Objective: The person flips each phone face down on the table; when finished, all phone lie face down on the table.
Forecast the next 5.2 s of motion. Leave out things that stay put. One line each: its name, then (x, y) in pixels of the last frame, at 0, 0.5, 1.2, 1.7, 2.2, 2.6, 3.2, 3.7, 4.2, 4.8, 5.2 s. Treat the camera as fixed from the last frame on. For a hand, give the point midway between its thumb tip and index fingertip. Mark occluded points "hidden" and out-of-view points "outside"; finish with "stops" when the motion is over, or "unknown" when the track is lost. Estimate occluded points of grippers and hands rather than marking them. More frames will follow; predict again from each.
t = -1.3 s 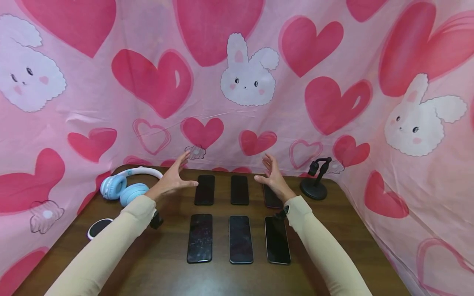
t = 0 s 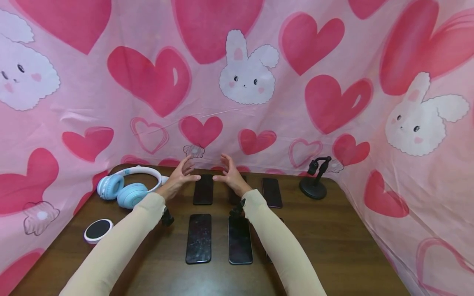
left hand: (193, 166) (197, 175) (196, 178) (196, 179) (196, 177) (195, 174) (197, 171) (198, 171) (199, 176) stops
right hand: (217, 166) (213, 176) (209, 181) (207, 181) (207, 181) (208, 180) (207, 175) (208, 172) (213, 174) stops

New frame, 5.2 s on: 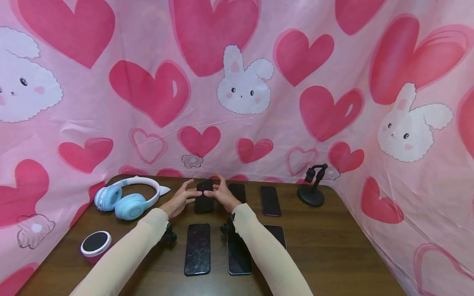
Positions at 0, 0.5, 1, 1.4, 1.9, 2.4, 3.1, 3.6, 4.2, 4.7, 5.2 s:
right hand: (210, 184) (209, 187) (209, 188) (208, 188) (214, 181) (228, 174) (242, 181) (246, 187) stops

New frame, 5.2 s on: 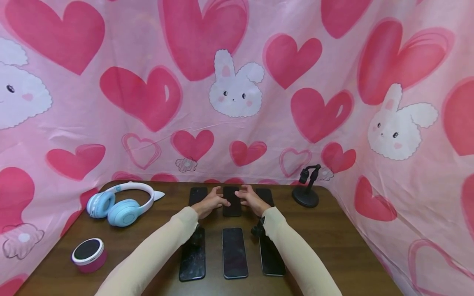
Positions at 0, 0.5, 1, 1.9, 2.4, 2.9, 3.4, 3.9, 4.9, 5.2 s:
left hand: (224, 196) (223, 192) (223, 186) (224, 187) (221, 194) (222, 195) (223, 195) (224, 195) (232, 193) (243, 191)
right hand: (238, 190) (238, 190) (235, 188) (233, 187) (237, 187) (237, 188) (237, 190) (237, 193) (241, 190) (249, 185)

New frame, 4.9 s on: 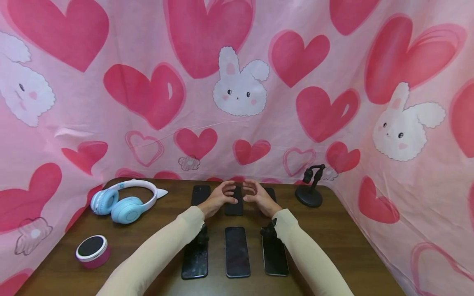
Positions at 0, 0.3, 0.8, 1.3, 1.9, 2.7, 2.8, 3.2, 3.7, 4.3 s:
left hand: (236, 192) (246, 190) (263, 192) (266, 199) (265, 202) (265, 197) (266, 195) (268, 191) (268, 193) (263, 199)
right hand: (244, 190) (253, 185) (270, 184) (278, 193) (277, 197) (276, 195) stops

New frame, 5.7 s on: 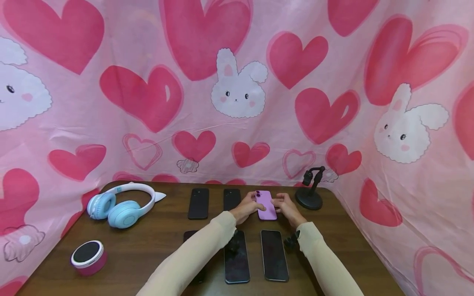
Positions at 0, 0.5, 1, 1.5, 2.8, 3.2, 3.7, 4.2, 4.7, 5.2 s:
black smartphone with a smudged screen: (190, 238) (190, 238) (190, 238) (190, 238) (193, 257) stops
left hand: (262, 202) (256, 190) (216, 191) (190, 226) (180, 251) (181, 250) (180, 248) (178, 246) (175, 240) (178, 239)
right hand: (275, 200) (274, 189) (254, 188) (220, 220) (196, 261) (197, 260) (196, 259) (193, 259) (190, 258) (190, 255)

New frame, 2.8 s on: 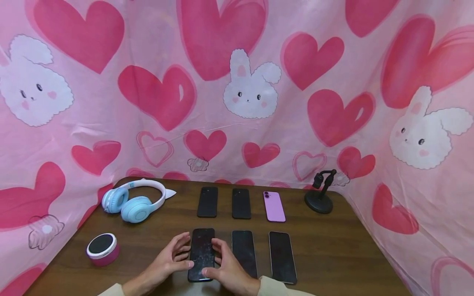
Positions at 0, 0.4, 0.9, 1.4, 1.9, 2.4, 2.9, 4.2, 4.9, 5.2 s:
left hand: (190, 248) (190, 247) (190, 245) (188, 243) (185, 237) (188, 236) (192, 238) (188, 244) stops
right hand: (205, 258) (206, 257) (205, 256) (202, 257) (200, 256) (200, 252) (204, 248) (206, 251) (202, 249) (202, 250)

